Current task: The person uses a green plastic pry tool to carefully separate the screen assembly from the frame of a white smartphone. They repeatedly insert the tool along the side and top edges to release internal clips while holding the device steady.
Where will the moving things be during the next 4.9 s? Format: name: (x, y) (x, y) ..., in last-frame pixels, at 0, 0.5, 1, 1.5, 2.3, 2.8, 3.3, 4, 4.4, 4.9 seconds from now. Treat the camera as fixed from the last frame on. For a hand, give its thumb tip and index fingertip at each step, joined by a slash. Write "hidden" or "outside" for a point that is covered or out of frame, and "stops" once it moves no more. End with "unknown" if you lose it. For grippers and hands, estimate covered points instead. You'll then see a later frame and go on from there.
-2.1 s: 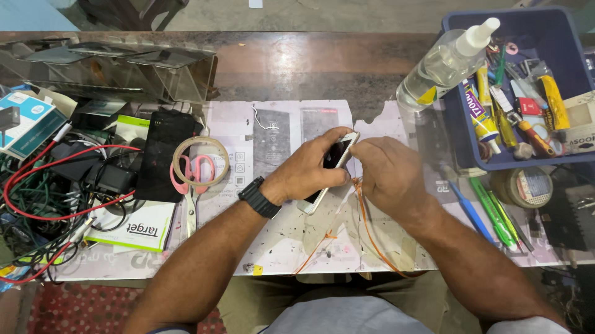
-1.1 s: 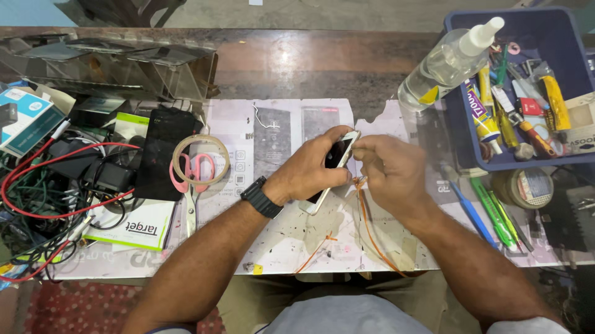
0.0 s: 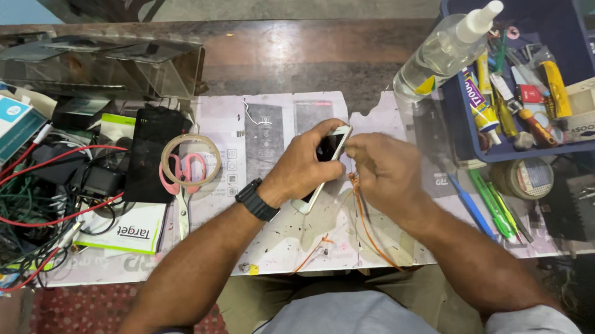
right hand: (355, 148)/(351, 140) (358, 152)/(349, 142) (355, 151)/(350, 143) (366, 145)/(361, 141) (355, 143)/(353, 140) (357, 146)/(353, 141) (356, 147)/(350, 140) (367, 146)/(360, 143) (360, 147)/(354, 142) (359, 151)/(350, 143)

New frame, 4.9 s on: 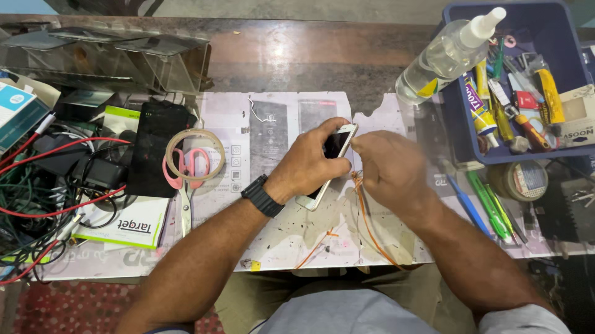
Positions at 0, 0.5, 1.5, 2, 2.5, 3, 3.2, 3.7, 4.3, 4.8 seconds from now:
white smartphone: (328, 167) (327, 166) (326, 166) (326, 150) (323, 149) (322, 147) (324, 146) (318, 147) (316, 145) (314, 144)
green plastic pry tool: (489, 205) (489, 205) (489, 205) (489, 205) (489, 205) (489, 205) (489, 205) (489, 201) (401, 147) (372, 138)
left hand: (345, 166)/(348, 128) (346, 165)/(348, 128) (344, 165)/(349, 125) (339, 149)/(347, 106) (338, 147)/(345, 107) (337, 145)/(344, 105) (337, 145)/(343, 104) (336, 147)/(338, 107) (334, 144)/(336, 103) (333, 146)/(338, 108)
right hand: (364, 148)/(356, 140) (363, 151)/(356, 140) (373, 138)/(370, 133) (403, 146)/(420, 126) (410, 300)/(404, 280) (500, 213)/(497, 212) (492, 211)/(495, 204) (484, 214)/(500, 195) (406, 169)/(396, 136) (380, 138)/(372, 145)

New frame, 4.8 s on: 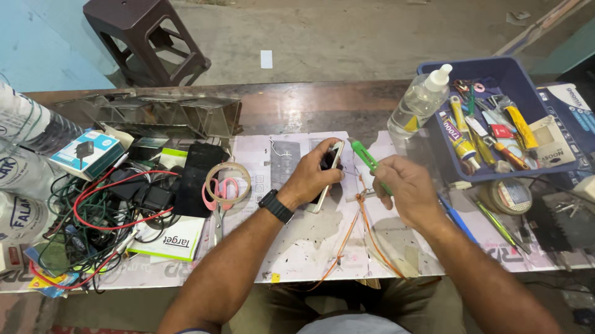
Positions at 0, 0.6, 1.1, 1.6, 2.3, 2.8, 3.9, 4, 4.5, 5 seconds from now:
white smartphone: (324, 176) (328, 179) (332, 184) (331, 182) (335, 185) stops
green plastic pry tool: (372, 167) (421, 142) (402, 149) (404, 154) (407, 167) (407, 161) (406, 169) stops
left hand: (340, 176)/(342, 146) (344, 179)/(345, 141) (345, 184)/(347, 149) (342, 182)/(343, 147) (350, 191)/(349, 146) (351, 196)/(345, 146) (362, 195)/(341, 145) stops
right hand: (379, 168)/(374, 174) (404, 142)/(400, 140) (386, 160)/(381, 142) (386, 165)/(382, 150) (372, 177)/(369, 165) (376, 176)/(375, 165) (368, 178)/(371, 169) stops

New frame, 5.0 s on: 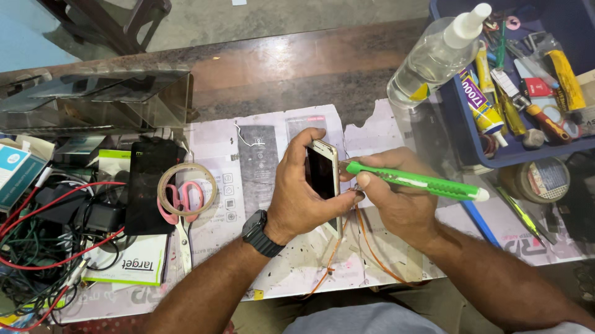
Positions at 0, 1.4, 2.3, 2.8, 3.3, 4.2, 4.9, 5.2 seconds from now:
white smartphone: (326, 186) (328, 186) (305, 205) (304, 207) (305, 211) stops
green plastic pry tool: (416, 181) (426, 193) (416, 160) (407, 164) (408, 167) (409, 179) (411, 192) (410, 193)
left hand: (357, 196)/(321, 131) (356, 192)/(318, 132) (324, 217)/(346, 176) (325, 224)/(348, 177) (323, 227)/(347, 177) stops
right hand: (364, 178)/(366, 163) (378, 182)/(365, 164) (377, 181)/(385, 165) (370, 186)/(377, 172) (370, 189)/(376, 176) (372, 202)/(375, 185) (375, 215)/(371, 198) (372, 212)/(367, 196)

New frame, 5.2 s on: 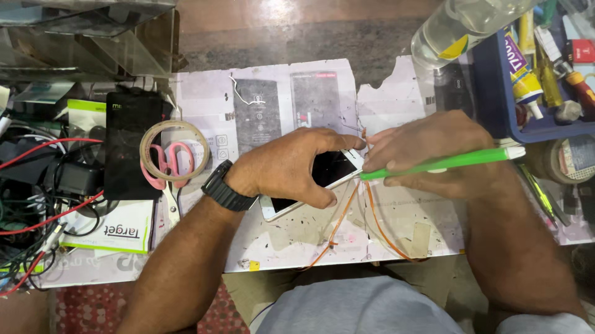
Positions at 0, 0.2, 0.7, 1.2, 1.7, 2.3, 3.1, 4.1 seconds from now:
green plastic pry tool: (442, 163) (439, 163) (441, 171) (444, 159) (440, 155) (441, 176) (443, 184) (477, 150)
right hand: (390, 183)/(388, 165) (390, 185)/(390, 166) (388, 188)/(388, 170) (391, 181)/(393, 165) (386, 176)/(393, 163) (384, 187)/(385, 173) (384, 178)/(380, 173) (414, 178)/(422, 160)

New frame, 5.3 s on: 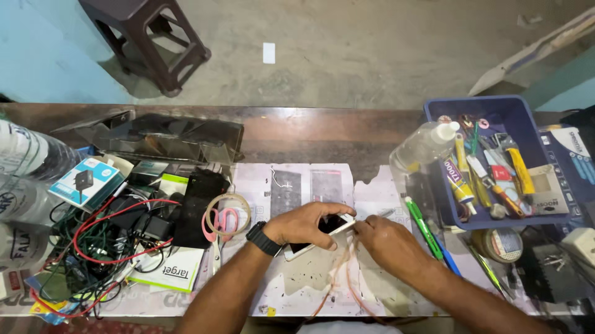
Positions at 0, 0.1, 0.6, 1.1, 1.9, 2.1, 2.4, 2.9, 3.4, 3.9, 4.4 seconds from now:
white smartphone: (320, 235) (323, 239) (331, 221) (324, 216) (327, 217) (330, 219) (329, 222) (323, 222) (318, 215) (321, 214) (324, 217)
metal rod tool with orange wire: (382, 215) (382, 215) (365, 222) (370, 218) (381, 222) (388, 225) (384, 215) (374, 213) (383, 250) (368, 235) (378, 242)
left hand: (332, 249)/(354, 216) (336, 252)/(358, 220) (343, 228)/(363, 207) (338, 219)/(362, 197) (347, 216)/(361, 194) (348, 218)/(363, 196) (346, 220)/(365, 196) (339, 224)/(363, 198) (331, 213)/(351, 185) (336, 214)/(352, 182) (336, 220)/(353, 184)
right hand: (362, 238)/(359, 227) (361, 240)/(363, 231) (367, 245)/(367, 233) (376, 241)/(377, 234) (400, 242)/(394, 234) (403, 239)/(395, 230) (395, 245)/(389, 224) (387, 218)/(386, 204) (383, 245)/(376, 235) (374, 224)/(365, 203) (381, 231)/(369, 212)

